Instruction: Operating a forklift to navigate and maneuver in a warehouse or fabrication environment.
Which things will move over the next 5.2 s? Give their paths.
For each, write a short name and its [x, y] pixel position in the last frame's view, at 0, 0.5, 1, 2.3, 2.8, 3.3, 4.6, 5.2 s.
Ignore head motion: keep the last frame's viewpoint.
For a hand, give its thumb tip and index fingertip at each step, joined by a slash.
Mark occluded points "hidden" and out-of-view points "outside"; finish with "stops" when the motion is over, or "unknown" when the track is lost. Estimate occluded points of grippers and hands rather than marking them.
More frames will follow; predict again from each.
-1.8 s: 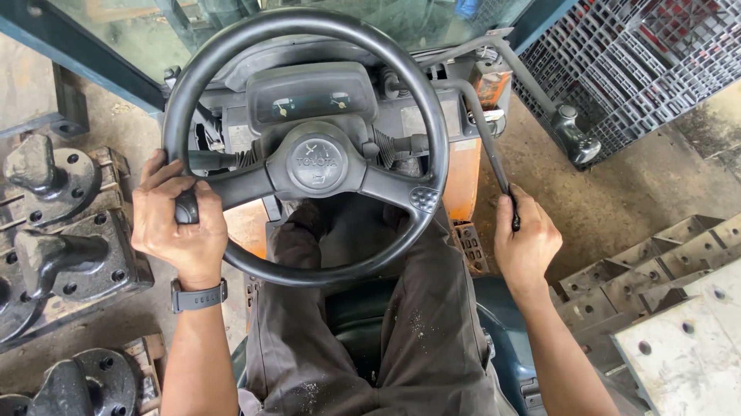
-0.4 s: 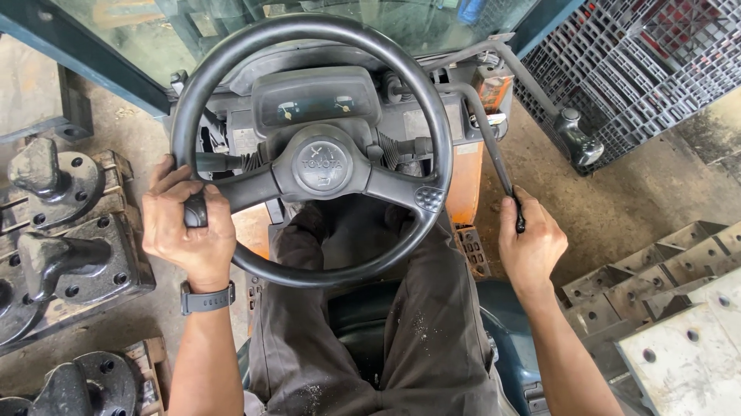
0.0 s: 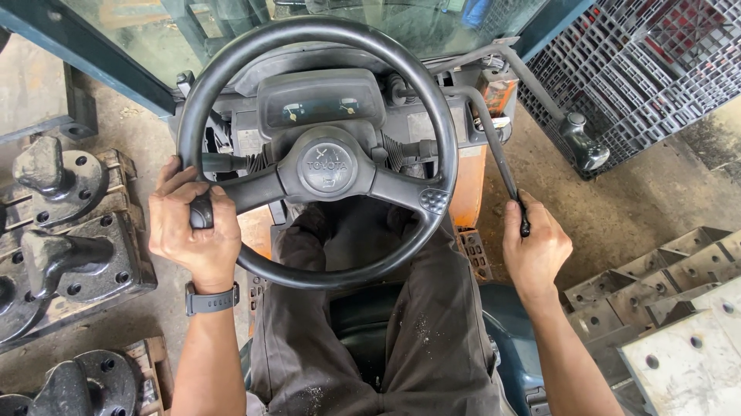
black steering wheel: [320, 155] [320, 157] [328, 158] [330, 164] [330, 166] [339, 157] [361, 180] [288, 155]
hydraulic lever with slim black grip: [500, 159] [501, 162] [509, 151] [521, 117] [525, 116] [531, 111] [546, 142] [513, 92]
hydraulic lever with bulky black handle: [555, 111] [555, 111] [555, 111] [564, 118] [571, 118] [579, 114] [598, 144] [573, 86]
left hand: [213, 187]/[205, 182] [215, 187]/[205, 182] [232, 192]/[181, 166] [241, 204]/[220, 213] [236, 206]/[216, 219] [254, 197]/[194, 176] [515, 164]/[503, 144] [466, 207]/[453, 202]
right hand: [513, 202]/[523, 194] [512, 204]/[523, 195] [519, 192]/[532, 190] [546, 155]/[553, 150] [549, 160]/[555, 151] [555, 164]/[563, 155] [552, 181]/[571, 178] [525, 138]/[545, 134]

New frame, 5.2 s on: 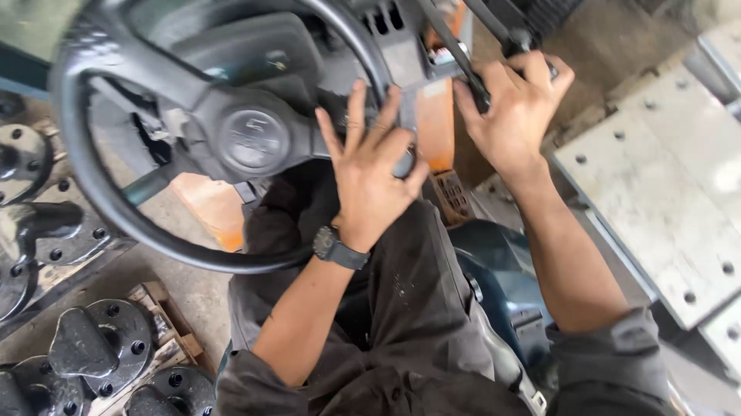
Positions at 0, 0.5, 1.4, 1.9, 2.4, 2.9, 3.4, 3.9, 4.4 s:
black steering wheel: [237, 121] [280, 134] [292, 150] [294, 147] [284, 151] [289, 165] [284, 156] [283, 155] [284, 148]
hydraulic lever with slim black grip: [452, 46] [471, 82] [475, 97] [476, 141] [471, 144] [471, 149] [468, 144] [467, 144] [470, 137]
hydraulic lever with bulky black handle: [500, 29] [507, 64] [506, 94] stops
left hand: [418, 160]/[404, 155] [434, 187]/[419, 180] [442, 192]/[430, 187] [446, 192]/[430, 184] [436, 190]/[421, 182] [437, 198]/[425, 188] [437, 199]/[424, 186] [438, 200]/[422, 192] [439, 202]/[423, 193]
right hand: [470, 90]/[486, 83] [484, 125]/[497, 114] [486, 141]/[502, 131] [481, 186]/[498, 173] [476, 188]/[492, 172] [475, 194]/[492, 178] [473, 192]/[491, 174] stops

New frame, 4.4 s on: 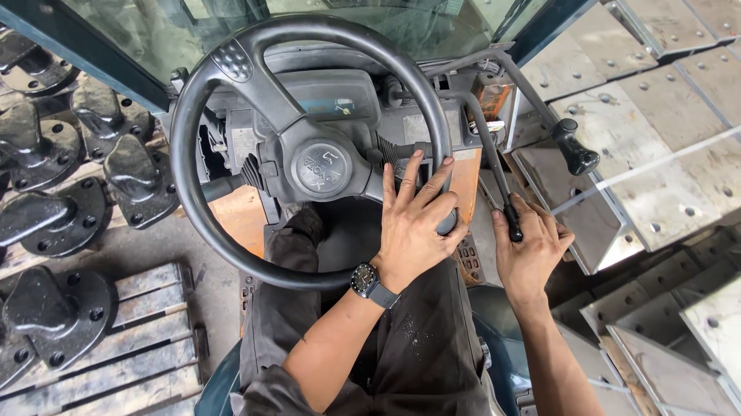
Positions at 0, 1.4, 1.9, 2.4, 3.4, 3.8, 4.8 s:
black steering wheel: [313, 155] [362, 175] [364, 158] [366, 140] [342, 154] [358, 151] [333, 165]
hydraulic lever with slim black grip: [493, 162] [525, 172] hidden hidden [524, 154] [534, 157] [509, 158]
left hand: [462, 222]/[447, 211] [475, 245]/[463, 227] unknown
right hand: [494, 213]/[515, 197] [535, 235]/[549, 226] unknown

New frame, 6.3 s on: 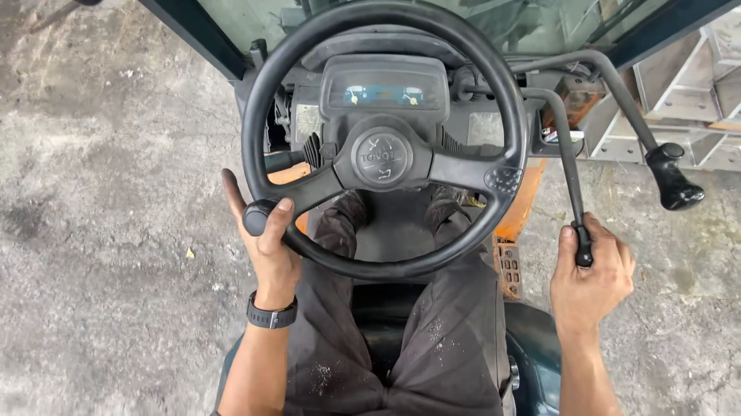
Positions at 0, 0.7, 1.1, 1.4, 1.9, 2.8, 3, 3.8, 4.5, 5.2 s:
black steering wheel: [383, 142] [386, 144] [381, 150] [387, 160] [375, 167] [384, 164] [383, 155] [386, 143] [390, 145] [401, 152]
hydraulic lever with slim black grip: [571, 173] [566, 167] [559, 170] [560, 166] [558, 173] [562, 171] [569, 159] [579, 105] [581, 102] [594, 86]
forward/reverse selector stalk: [281, 161] [281, 161] [282, 145] [290, 154] stops
left hand: [286, 205]/[230, 173] [289, 218]/[227, 174] [262, 178]/[200, 142] [333, 265]/[337, 239] [526, 137]/[534, 110] [520, 245]/[524, 231] [539, 207]/[541, 193] [549, 170]/[550, 157] [548, 182]/[552, 166] [563, 158]/[568, 143]
right hand: [568, 235]/[585, 224] [569, 227]/[584, 215] [565, 227]/[579, 215] [566, 222]/[582, 211] [562, 224]/[579, 207] [569, 222]/[585, 210] [571, 209]/[589, 197] [590, 149]/[604, 148] [592, 143]/[609, 144] [605, 117]/[618, 118]

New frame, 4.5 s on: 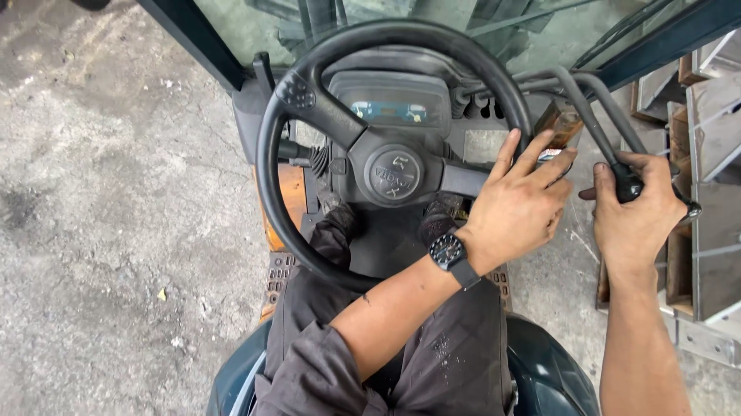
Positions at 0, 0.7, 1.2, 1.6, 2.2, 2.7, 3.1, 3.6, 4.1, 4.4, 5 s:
black steering wheel: [396, 159] [407, 166] [414, 152] [409, 157] [412, 158] [414, 164] [414, 167] [415, 168] [416, 169] stops
hydraulic lever with slim black grip: [594, 129] [608, 113] [608, 108] [608, 108] [610, 101] [615, 100] [616, 100] [612, 99] [618, 101] [618, 101] [613, 106]
left hand: [555, 209]/[560, 193] [572, 185]/[578, 170] [326, 85]/[331, 70] [297, 150]/[304, 143] [298, 149]/[305, 143] [298, 156]/[304, 152] [301, 157]/[306, 155] [303, 158]/[307, 154] [304, 170]/[308, 162] [304, 171]/[307, 160] [304, 174]/[306, 166]
right hand: [603, 171]/[620, 174] [618, 146]/[631, 148] [619, 141]/[630, 144] [620, 138]/[630, 140] [625, 136]/[637, 131] [631, 130]/[643, 127] [631, 127]/[642, 125] [630, 126]/[642, 124] [634, 127]/[649, 123] [634, 129]/[650, 123] [630, 133]/[644, 131]

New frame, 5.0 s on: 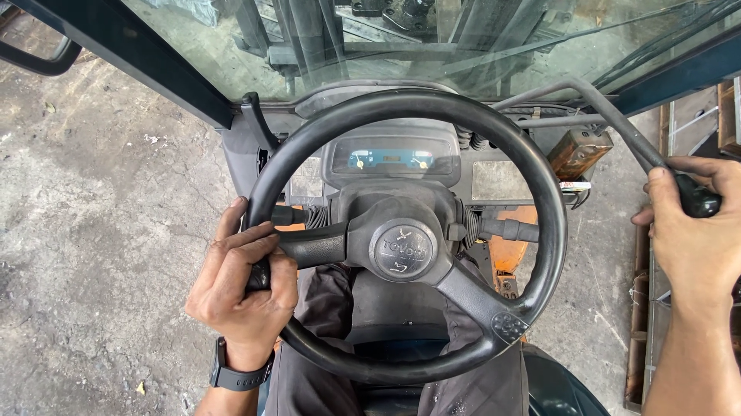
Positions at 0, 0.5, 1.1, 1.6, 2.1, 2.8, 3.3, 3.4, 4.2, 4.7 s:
black steering wheel: [405, 237] [403, 237] [402, 235] [396, 231] [398, 220] [393, 219] [402, 209] [395, 216] stops
hydraulic lever with slim black grip: [632, 139] [630, 138] [629, 126] [622, 122] [622, 122] [625, 157] [635, 157] [617, 159] [612, 153] [615, 152]
left hand: [270, 246]/[271, 238] [267, 247]/[269, 238] [267, 248]/[267, 239] [290, 252]/[217, 187] [293, 234]/[265, 229] [271, 245]/[258, 245] [292, 279]/[277, 279] [306, 299]/[295, 298] [335, 317]/[322, 324] [334, 323]/[317, 313]
right hand: [656, 171]/[673, 167] [655, 172]/[673, 164] [657, 156]/[672, 150] [644, 149]/[655, 150] [644, 147]/[649, 152] [644, 194]/[651, 197] [652, 197]/[663, 198] [641, 192]/[649, 195] [633, 185]/[643, 189] [634, 194]/[641, 194]

